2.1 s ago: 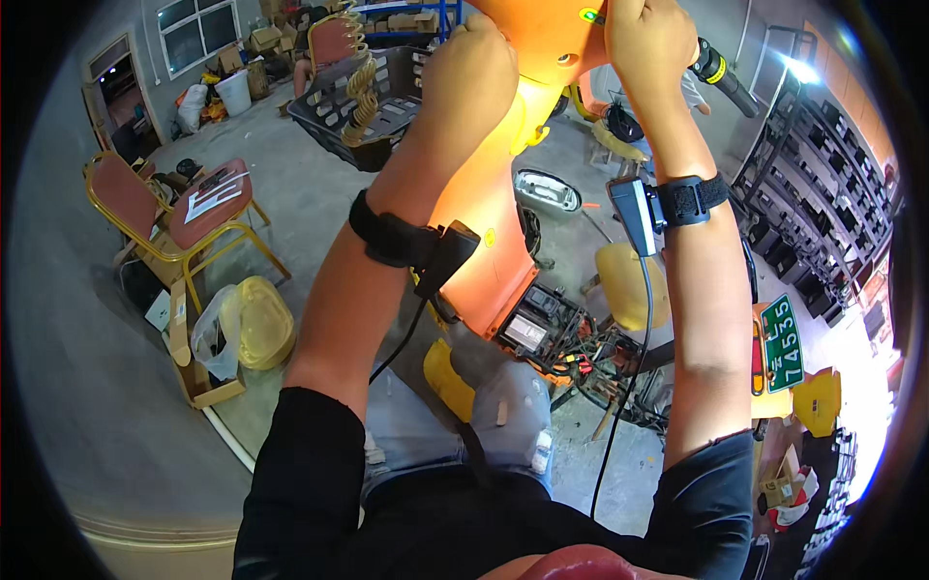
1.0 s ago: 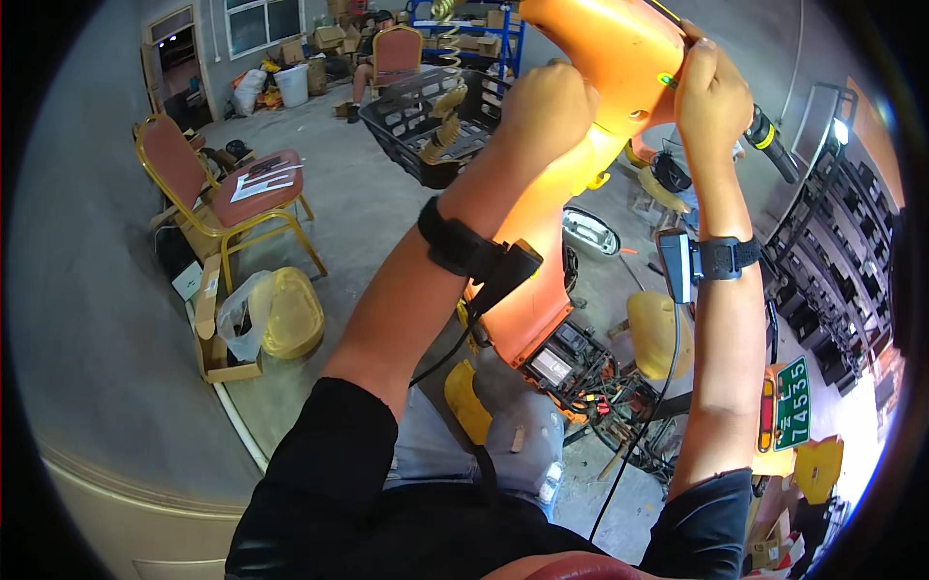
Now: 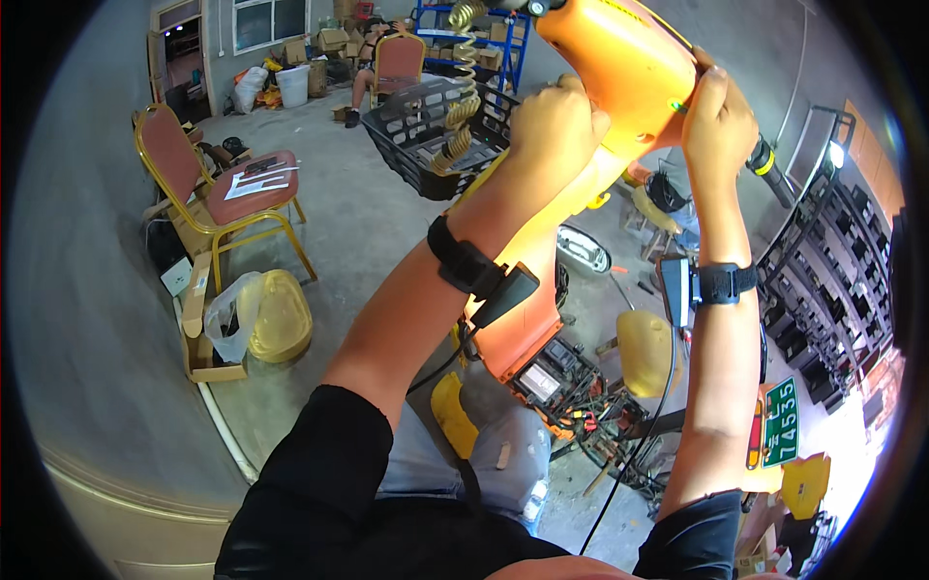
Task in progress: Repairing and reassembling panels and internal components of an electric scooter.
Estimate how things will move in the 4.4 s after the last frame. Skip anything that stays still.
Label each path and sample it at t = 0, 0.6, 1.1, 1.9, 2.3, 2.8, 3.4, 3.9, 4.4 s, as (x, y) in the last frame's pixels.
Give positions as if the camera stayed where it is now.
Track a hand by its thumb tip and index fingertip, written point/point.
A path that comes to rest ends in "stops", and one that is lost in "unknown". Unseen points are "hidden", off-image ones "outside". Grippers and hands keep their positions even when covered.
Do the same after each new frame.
orange and yellow electric scooter: (523, 336) (513, 341) (506, 339) (512, 336) (530, 337) (541, 334) (531, 336) (539, 337) (580, 343)
left hand: (593, 106)/(572, 97) (592, 111)/(571, 110) (594, 114)/(574, 109) (596, 111)/(571, 105) (591, 116)/(571, 109) (593, 119)/(573, 108) (588, 113)/(574, 100) (578, 123)/(567, 128) (621, 218)/(619, 236)
right hand: (721, 75)/(696, 57) (719, 74)/(697, 59) (723, 75)/(699, 58) (721, 73)/(697, 56) (721, 74)/(699, 55) (719, 67)/(704, 60) (720, 75)/(695, 57) (723, 78)/(702, 59) (612, 259)/(627, 213)

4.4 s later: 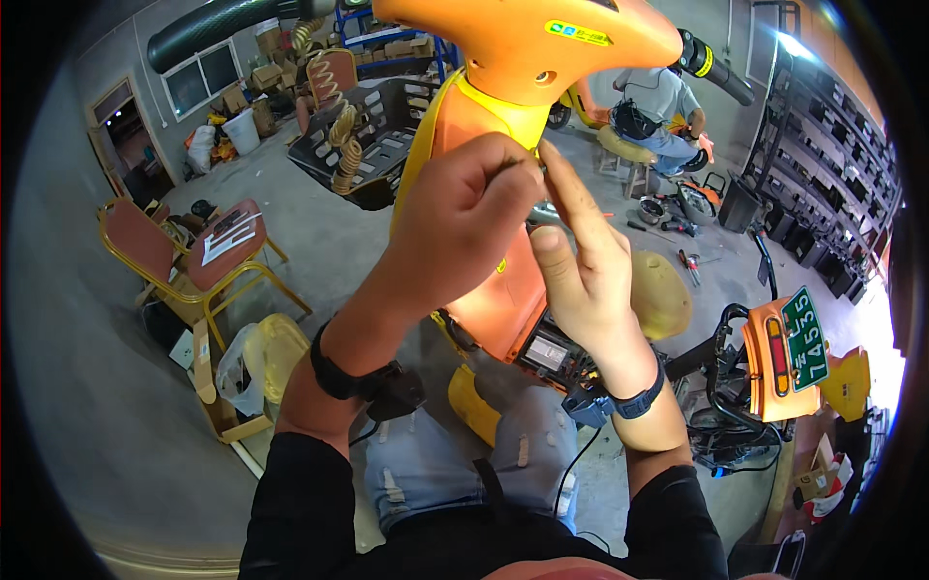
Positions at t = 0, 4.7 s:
orange and yellow electric scooter: (523, 326) (545, 272)
left hand: (526, 176)/(535, 195) (99, 132)/(107, 161)
right hand: (534, 223)/(539, 166) (674, 443)/(681, 455)

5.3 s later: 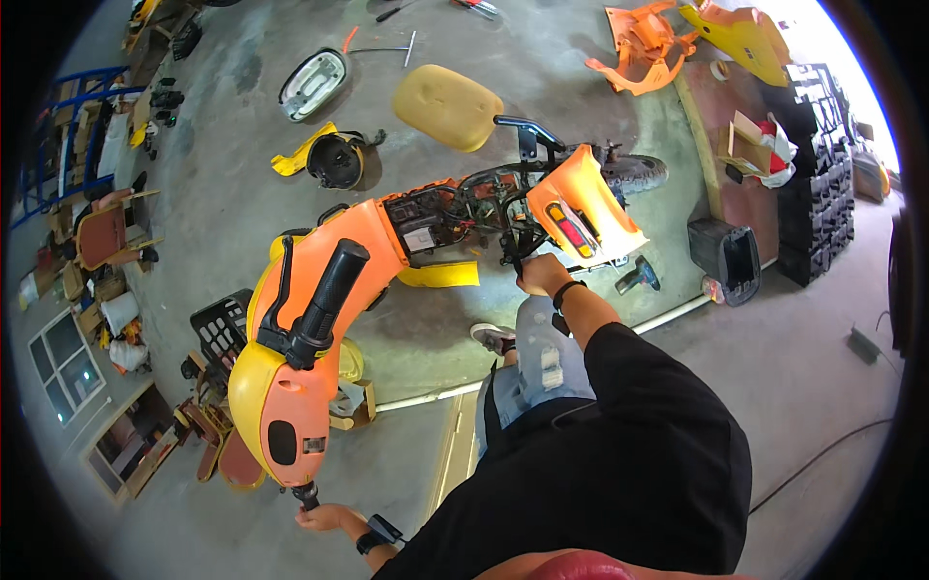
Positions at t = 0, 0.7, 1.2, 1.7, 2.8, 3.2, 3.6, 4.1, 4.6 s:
blue and black cordless drill: (639, 275) (639, 275) (639, 275) (639, 275) (639, 275) (639, 275) (644, 275) (673, 299) (736, 332)
left hand: (298, 517)/(299, 508) (284, 509)/(285, 499) (284, 494)/(288, 481) (453, 339)/(450, 336) (519, 281)/(524, 265) (503, 296)/(492, 283) (520, 285)/(506, 268) (519, 283)/(512, 275) (538, 311)/(536, 314)
right hand: (522, 278)/(532, 276) (515, 276)/(523, 273) (584, 301)/(586, 298) (665, 327)/(663, 330) (651, 315)/(649, 317) (618, 305)/(628, 312) (619, 285)/(622, 291) (640, 314)/(642, 317) (712, 318)/(713, 325)

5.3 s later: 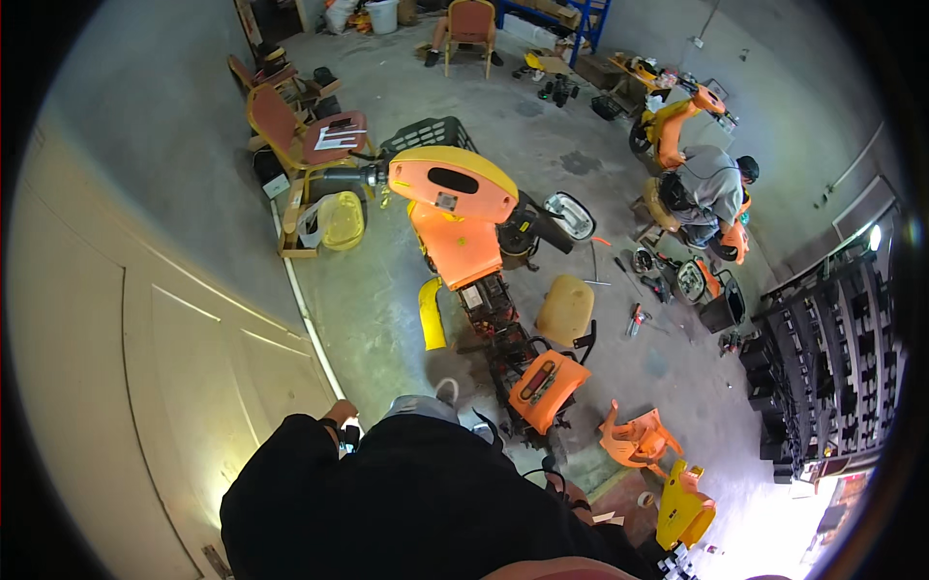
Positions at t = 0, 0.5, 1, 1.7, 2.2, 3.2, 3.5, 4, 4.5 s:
blue and black cordless drill: hidden hidden (523, 443) (512, 275) (567, 277) (543, 361) (535, 387) hidden hidden
left hand: (353, 419)/(351, 413) (355, 328)/(359, 327) (345, 150)/(350, 140) (347, 169)/(349, 163) (335, 202)/(337, 200) (414, 284)/(427, 283) (412, 274)/(416, 275) (476, 264)/(468, 266) (489, 268)/(486, 274)
right hand: (539, 482)/(539, 486) (510, 478)/(516, 482) (525, 418)/(523, 424) (519, 294)/(514, 283) (548, 300)/(541, 282) (528, 383)/(525, 385) (514, 410)/(514, 415) (520, 476)/(519, 479) (548, 443)/(546, 450)

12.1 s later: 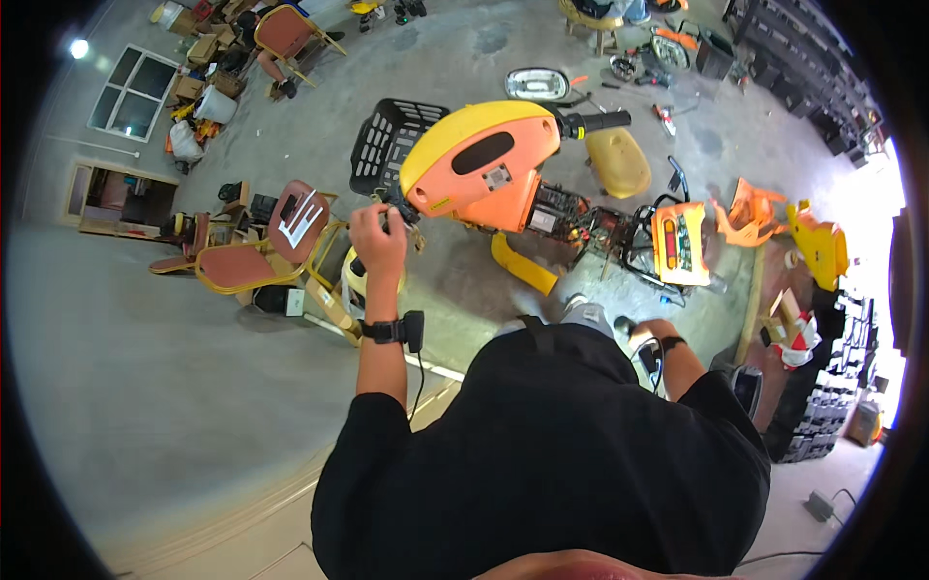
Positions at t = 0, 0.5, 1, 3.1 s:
orange and yellow electric scooter: (530, 203) (559, 197) stops
blue and black cordless drill: (639, 339) (568, 251) (552, 233) (500, 242)
left hand: (389, 212)/(384, 212) (504, 221)/(508, 238) (512, 189)/(521, 200) (487, 185)/(489, 187)
right hand: (629, 341)/(637, 337) (562, 258)/(550, 252) (551, 242)/(531, 231) (497, 251)/(502, 223)

